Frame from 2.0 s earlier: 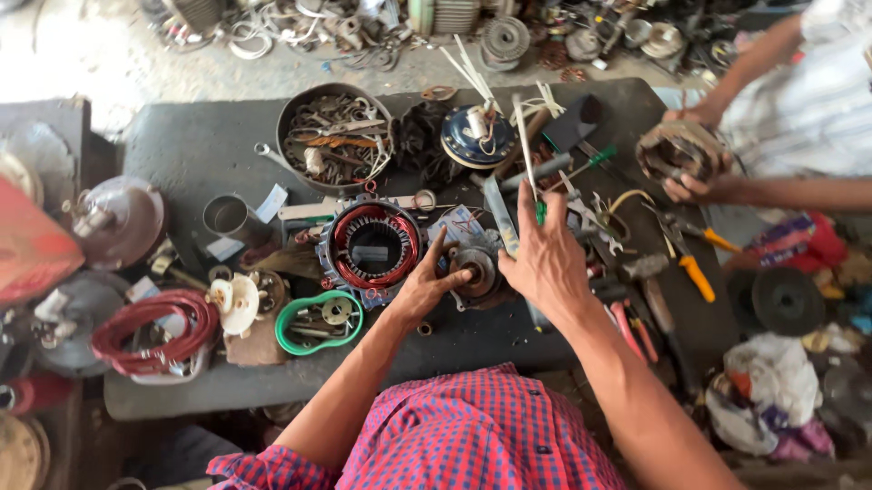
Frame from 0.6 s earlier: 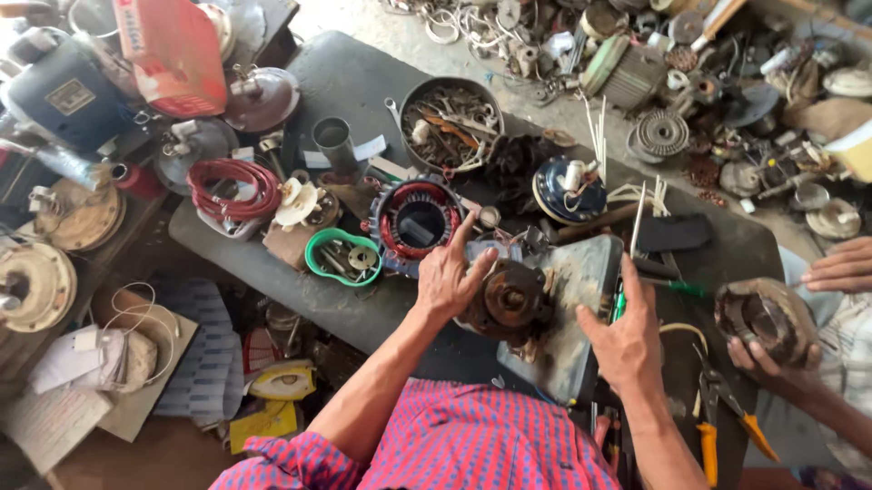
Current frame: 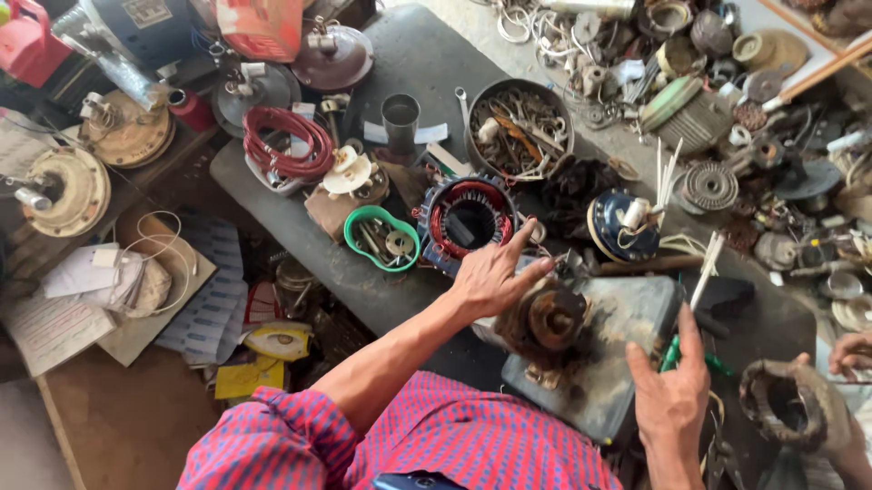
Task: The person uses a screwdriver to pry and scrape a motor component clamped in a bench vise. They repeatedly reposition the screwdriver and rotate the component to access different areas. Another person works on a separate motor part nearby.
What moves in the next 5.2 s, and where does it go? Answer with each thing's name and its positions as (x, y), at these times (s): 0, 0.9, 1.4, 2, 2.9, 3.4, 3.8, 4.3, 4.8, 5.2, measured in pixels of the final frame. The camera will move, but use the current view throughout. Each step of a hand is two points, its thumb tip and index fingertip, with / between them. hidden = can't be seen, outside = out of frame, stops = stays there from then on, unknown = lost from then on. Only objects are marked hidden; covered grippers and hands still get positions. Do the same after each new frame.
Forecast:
green-handled screwdriver: (692, 306) (693, 306) (698, 313) (685, 313) (609, 396) (593, 371) (575, 382) (567, 402) (540, 404) (556, 399)
rusty motor component with grey metal base: (575, 335) (577, 327) (581, 333) (577, 332) (574, 333) (561, 326) (551, 328) (542, 331) stops
left hand: (549, 263)/(528, 215) (555, 268)/(531, 217) (519, 225)/(533, 205) (520, 307)/(507, 245) (533, 322)/(571, 277) (541, 313)/(588, 270) (535, 317)/(589, 286) (531, 318)/(587, 289) (534, 318)/(584, 278) (531, 317)/(585, 282)
right hand: (631, 343)/(683, 303) (632, 339)/(685, 307) (636, 340)/(683, 307) (625, 341)/(670, 307) (638, 451)/(626, 400) (618, 409)/(607, 379) (594, 415)/(590, 389) (571, 422)/(576, 402) (535, 433)/(551, 403) (555, 427)/(562, 403)

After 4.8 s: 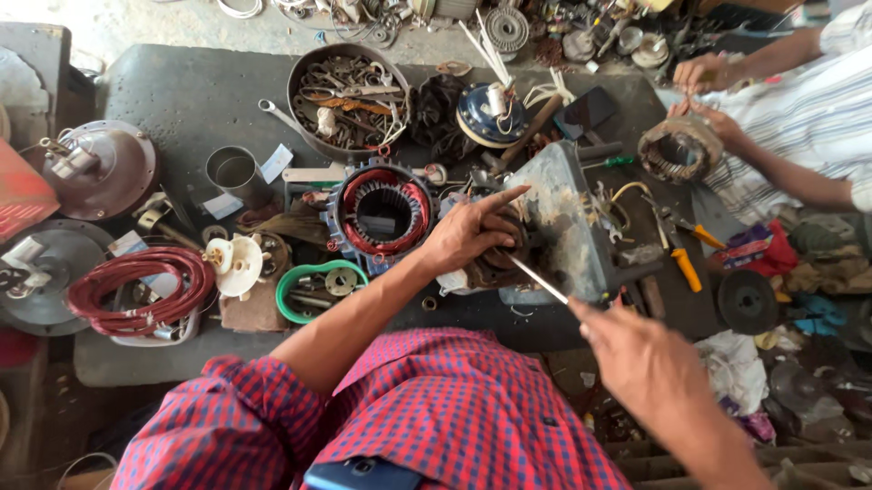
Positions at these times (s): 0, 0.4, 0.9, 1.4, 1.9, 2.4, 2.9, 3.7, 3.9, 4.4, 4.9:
green-handled screwdriver: (568, 302) (577, 288) (587, 276) (573, 289) (575, 281) (580, 273) (569, 279) (563, 286) (550, 304) (561, 286) (547, 295)
left hand: (508, 240)/(523, 178) (505, 241)/(527, 180) (501, 246)/(533, 203) (503, 244)/(526, 199) (500, 245)/(525, 197) (504, 247)/(524, 202) (500, 252)/(529, 202) (497, 249)/(519, 232) (495, 249)/(524, 202) (495, 252)/(513, 203) (496, 243)/(507, 197)
right hand: (583, 327)/(573, 295) (594, 310)/(581, 287) (606, 285)/(594, 278) (593, 311)/(578, 288) (592, 298)/(579, 278) (607, 294)/(586, 270) (594, 298)/(569, 270) (588, 310)/(569, 281) (584, 345)/(555, 298) (598, 319)/(572, 283) (593, 333)/(550, 287)

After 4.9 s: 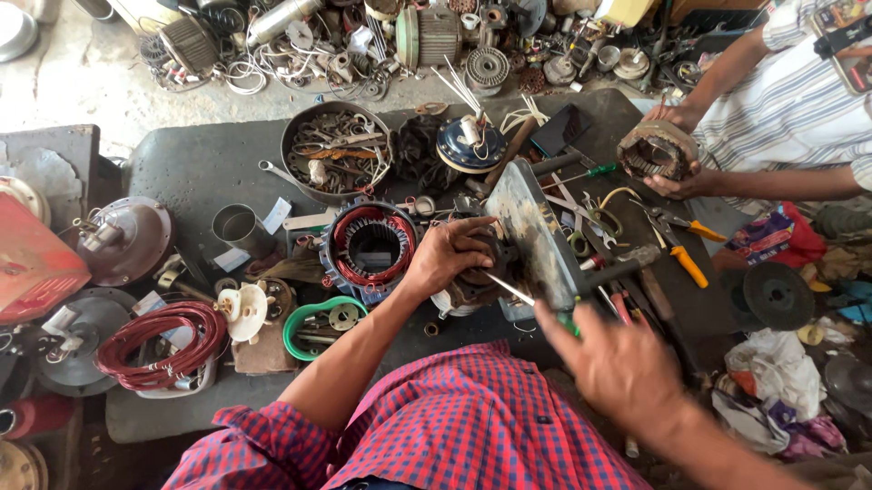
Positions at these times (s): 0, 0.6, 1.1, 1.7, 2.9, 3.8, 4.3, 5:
green-handled screwdriver: (537, 305) (579, 308) (561, 310) (545, 305) (546, 297) (554, 295) (547, 318) (556, 321)
left hand: (486, 264)/(491, 220) (469, 262)/(483, 205) (479, 270)/(488, 212) (478, 263)/(476, 205) (475, 262)/(471, 202) (479, 269)/(482, 213) stops
right hand: (586, 336)/(538, 297) (608, 341)/(589, 299) (589, 337)/(571, 299) (584, 328)/(546, 295) (591, 317)/(548, 288) (578, 310)/(571, 302) (574, 336)/(565, 339) (560, 346)/(577, 355)

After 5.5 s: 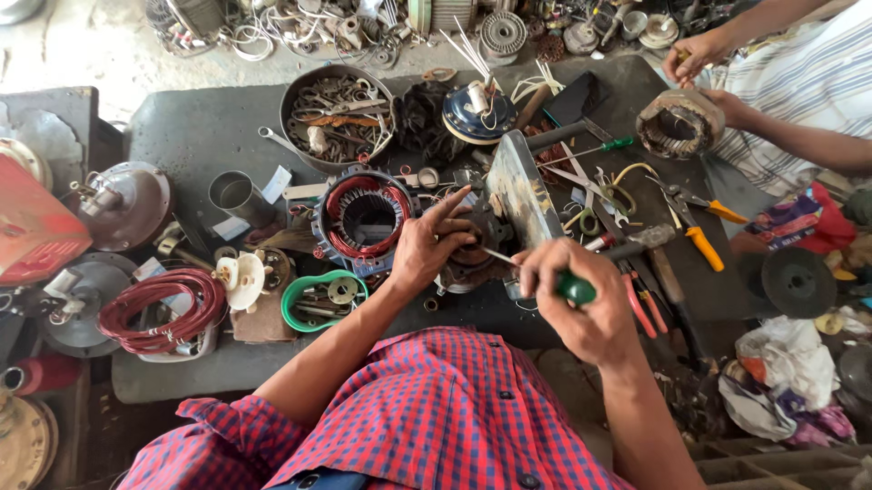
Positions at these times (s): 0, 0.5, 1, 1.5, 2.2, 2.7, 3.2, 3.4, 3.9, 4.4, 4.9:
green-handled screwdriver: (526, 267) (508, 290) (500, 297) (494, 293) (517, 277) (540, 274) (547, 278) (527, 268) (525, 285) (522, 274) (546, 274)
right hand: (540, 288)/(545, 292) (507, 336)/(510, 339) (486, 364)/(497, 355) (494, 365)/(498, 353) (532, 344)/(529, 339) (567, 331)/(569, 331) (582, 341)/(576, 340) (551, 326)/(550, 326) (543, 356)/(542, 353) (542, 331)/(542, 333) (585, 328)/(580, 332)

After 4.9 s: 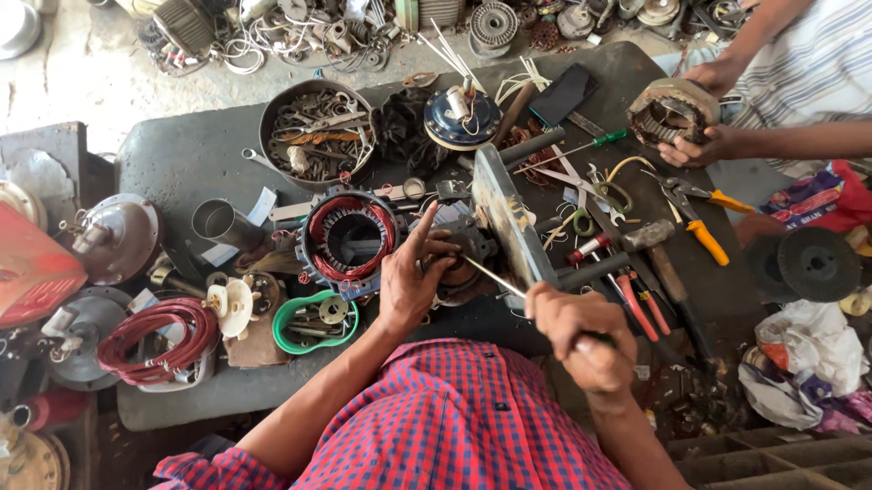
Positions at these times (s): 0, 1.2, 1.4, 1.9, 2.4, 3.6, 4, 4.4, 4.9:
green-handled screwdriver: (527, 298) (529, 300) (519, 305) (526, 308) (506, 299) (494, 310) (502, 264) (517, 266) (509, 275)
left hand: (449, 262)/(431, 200) (447, 263)/(430, 202) (448, 265)/(435, 205) (450, 263)/(445, 200) (448, 260)/(439, 188) (450, 254)/(427, 183) (452, 253)/(431, 186) (451, 249)/(437, 196) (455, 250)/(436, 195)
right hand: (569, 355)/(565, 357) (581, 354)/(572, 353) (566, 359)/(561, 362) (588, 335)/(573, 346) (550, 333)/(542, 351) (529, 361)/(527, 367) (542, 261)/(538, 281) (575, 281)/(573, 295) (557, 289)/(560, 307)

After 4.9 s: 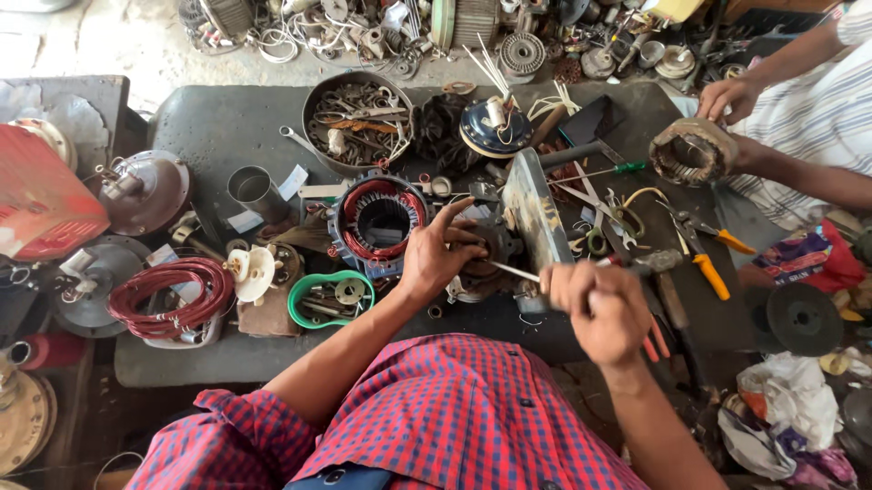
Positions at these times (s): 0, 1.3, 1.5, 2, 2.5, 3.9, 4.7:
green-handled screwdriver: (540, 279) (531, 257) (516, 269) (573, 334) (559, 262) (549, 260) (580, 297)
rusty motor component with grey metal base: (507, 249) (503, 241) (495, 230) (544, 295) (518, 242) (529, 241) (533, 243)
left hand: (480, 252)/(469, 196) (479, 249)/(458, 188) (471, 243)/(433, 190) (520, 311)/(499, 267) (498, 264)/(452, 203) (511, 284)/(461, 202) (503, 252)/(492, 210)
right hand: (586, 299)/(586, 317) (571, 268)/(567, 283) (549, 284)/(550, 304) (585, 331)/(574, 332) (617, 271)/(604, 282) (607, 278)/(605, 297) (635, 354)/(634, 362)

